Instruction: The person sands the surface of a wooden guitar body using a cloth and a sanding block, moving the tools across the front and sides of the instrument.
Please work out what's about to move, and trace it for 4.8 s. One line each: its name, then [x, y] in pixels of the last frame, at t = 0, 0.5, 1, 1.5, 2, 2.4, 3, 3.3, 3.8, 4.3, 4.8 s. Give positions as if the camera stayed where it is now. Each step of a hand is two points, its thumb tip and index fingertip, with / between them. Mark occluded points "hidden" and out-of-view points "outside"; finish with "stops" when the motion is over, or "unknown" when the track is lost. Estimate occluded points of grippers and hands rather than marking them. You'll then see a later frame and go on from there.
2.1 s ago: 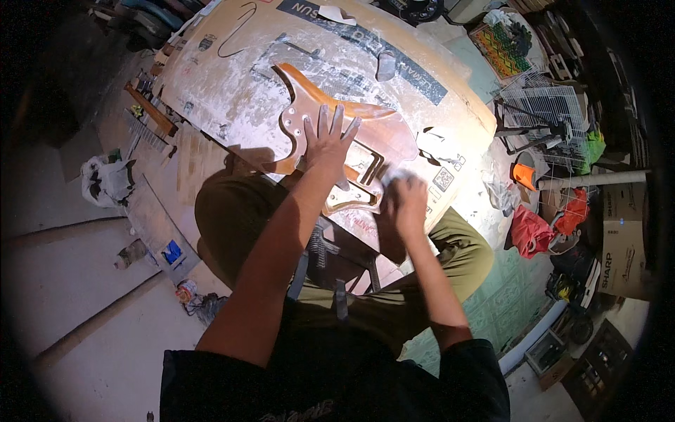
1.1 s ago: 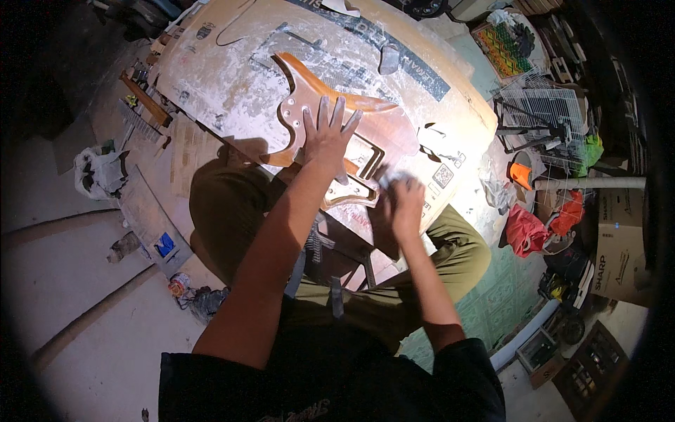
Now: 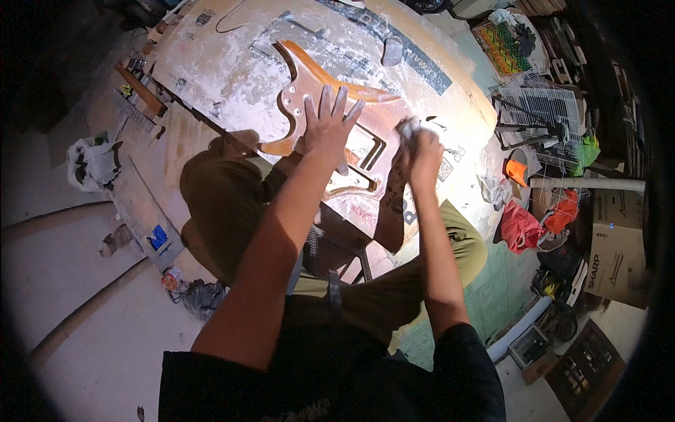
sandpaper-wrapped sanding block: [409, 130] [397, 148] [372, 209] [410, 208] [414, 203] [415, 202] [417, 202] [418, 203] [414, 200] [417, 200] [424, 199]
right hand: [411, 146]/[414, 133] [394, 167]/[399, 155] [376, 216]/[379, 202] [402, 213]/[416, 204] [405, 206]/[420, 199] [407, 203]/[422, 195] [411, 202]/[426, 196] [411, 202]/[424, 196] [406, 200]/[420, 194] [410, 200]/[423, 195] [418, 198]/[430, 192]

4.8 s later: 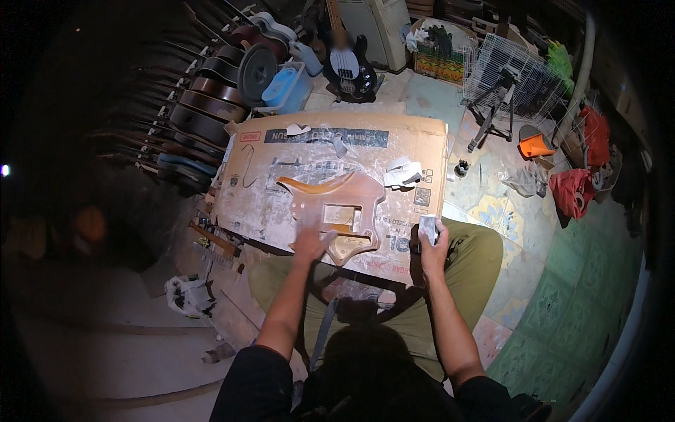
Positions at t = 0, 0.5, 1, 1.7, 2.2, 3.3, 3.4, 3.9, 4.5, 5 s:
wooden guitar body: [336, 211] [340, 211] [361, 213] [371, 214] [374, 219] [373, 215] [372, 215] hidden hidden [373, 215]
sandpaper-wrapped sanding block: [428, 229] [430, 230] [431, 231] [406, 209] [401, 212] [392, 219] [395, 211] [386, 241] [390, 233] [394, 206]
left hand: [336, 232]/[315, 217] [328, 233]/[309, 235] [362, 240]/[347, 252] [366, 223]/[343, 204] [378, 233]/[349, 207] [370, 255]/[343, 207] [371, 255]/[344, 206] unknown
right hand: [420, 231]/[432, 221] [422, 231]/[434, 221] [423, 232]/[435, 223] [406, 220]/[409, 204] [401, 223]/[401, 213] [394, 231]/[391, 222] [397, 222]/[395, 214] [391, 245]/[388, 238] [392, 241]/[389, 232] [394, 220]/[393, 211]

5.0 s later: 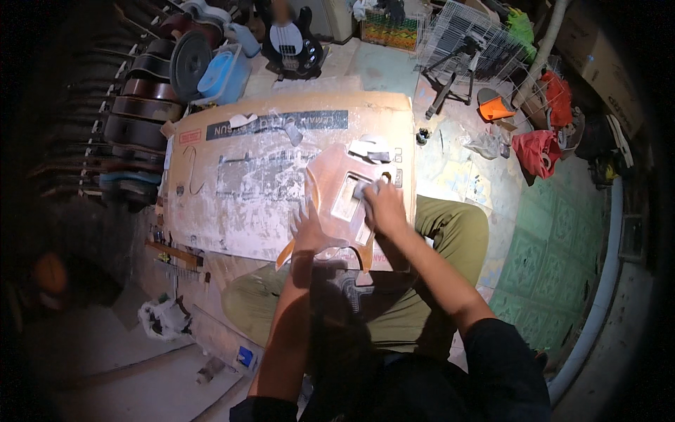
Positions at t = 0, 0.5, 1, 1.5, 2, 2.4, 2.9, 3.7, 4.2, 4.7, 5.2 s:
wooden guitar body: [342, 203] [343, 203] [339, 204] [343, 204] [341, 204] [343, 204] [341, 203] [330, 204] [320, 219] stops
sandpaper-wrapped sanding block: [364, 190] [353, 225] [365, 186] [362, 226] [370, 194] [368, 218] [367, 197] [392, 201] [344, 222] [329, 198] [348, 223]
left hand: [344, 246]/[304, 200] [344, 247]/[304, 200] [343, 247]/[304, 200] [344, 246]/[305, 201] [342, 247]/[302, 202] [341, 248]/[301, 202] [342, 244]/[301, 198] [319, 175]/[294, 152] [298, 204]/[265, 201] [305, 187]/[296, 198] [300, 188]/[296, 201]
right hand: [366, 205]/[364, 196] [361, 228]/[355, 220] [367, 207]/[365, 197] [370, 230]/[366, 221] [375, 209]/[372, 200] [367, 226]/[362, 219] [370, 210]/[366, 198] [393, 197]/[392, 183] [346, 234]/[348, 216] [331, 215]/[334, 201] [344, 231]/[342, 216]

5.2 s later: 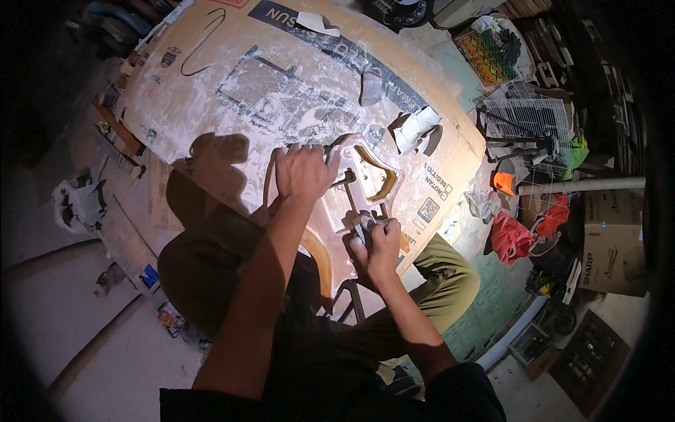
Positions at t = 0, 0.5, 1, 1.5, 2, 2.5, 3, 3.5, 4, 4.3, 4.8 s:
sandpaper-wrapped sanding block: [365, 227] [352, 194] [348, 192] [361, 222] [348, 174] [357, 217] [358, 205] [348, 178] [362, 226] [357, 206] [360, 207]
left hand: [335, 152]/[316, 160] [331, 152]/[316, 158] [317, 156]/[312, 163] [331, 151]/[314, 154] [333, 147]/[314, 152] [327, 152]/[309, 159] [331, 147]/[315, 151] [327, 147]/[312, 152] [330, 155]/[313, 152] [327, 148]/[311, 152] [331, 147]/[313, 149]
right hand: [353, 231]/[363, 215] [344, 207]/[358, 191] [341, 210]/[354, 197] [347, 226]/[360, 210] [341, 199]/[356, 183] [345, 226]/[359, 210] [347, 213]/[361, 199] [341, 199]/[356, 182] [348, 228]/[362, 214] [346, 218]/[360, 199] [347, 214]/[360, 198]

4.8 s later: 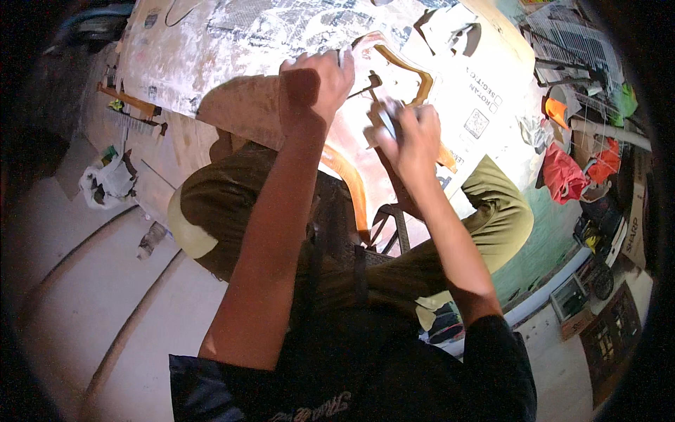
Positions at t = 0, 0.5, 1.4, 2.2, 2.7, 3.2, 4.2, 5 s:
wooden guitar body: [360, 121] [360, 121] [356, 121] [359, 118] [361, 117] [354, 121] [372, 129] [375, 136]
sandpaper-wrapped sanding block: [388, 118] [369, 86] [393, 132] [385, 115] [371, 78] [386, 129] [441, 172] [441, 167]
left hand: [344, 54]/[325, 61] [341, 56]/[325, 63] [339, 57]/[325, 68] [341, 55]/[325, 66] [343, 55]/[327, 64] [339, 56]/[321, 64] [382, 192]/[397, 152] [370, 140]/[366, 92]
right hand: [374, 128]/[387, 107] [365, 108]/[377, 89] [377, 138]/[389, 115] [372, 124]/[385, 104] [366, 103]/[378, 81] [374, 139]/[384, 117] [433, 175]/[452, 170] [430, 172]/[450, 163]

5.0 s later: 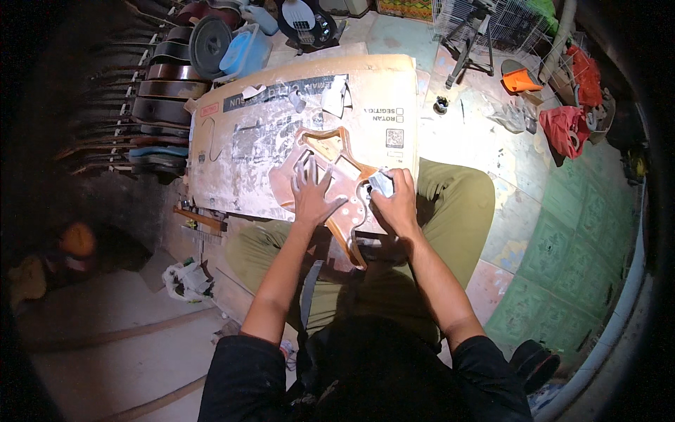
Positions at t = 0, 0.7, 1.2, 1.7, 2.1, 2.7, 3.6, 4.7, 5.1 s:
wooden guitar body: [324, 186] [320, 186] [320, 186] [320, 186] [320, 186] [322, 183] [314, 185] [331, 169] [314, 167]
sandpaper-wrapped sanding block: [381, 184] [380, 182] [379, 182] [381, 181] [385, 180] [391, 180] [408, 175] [409, 175] [378, 184]
left hand: [341, 196]/[324, 166] [333, 186]/[310, 161] [336, 193]/[315, 169] [344, 193]/[320, 164] [370, 228]/[353, 188] [312, 190]/[282, 184] [367, 223]/[340, 192] [329, 222]/[348, 201] [316, 218]/[310, 184]
right hand: [375, 191]/[386, 177] [374, 189]/[384, 174] [374, 189]/[385, 174] [377, 188]/[387, 173] [378, 187]/[388, 171] [386, 185]/[396, 169] [402, 178]/[413, 163] [399, 180]/[408, 172] [376, 193]/[383, 176]

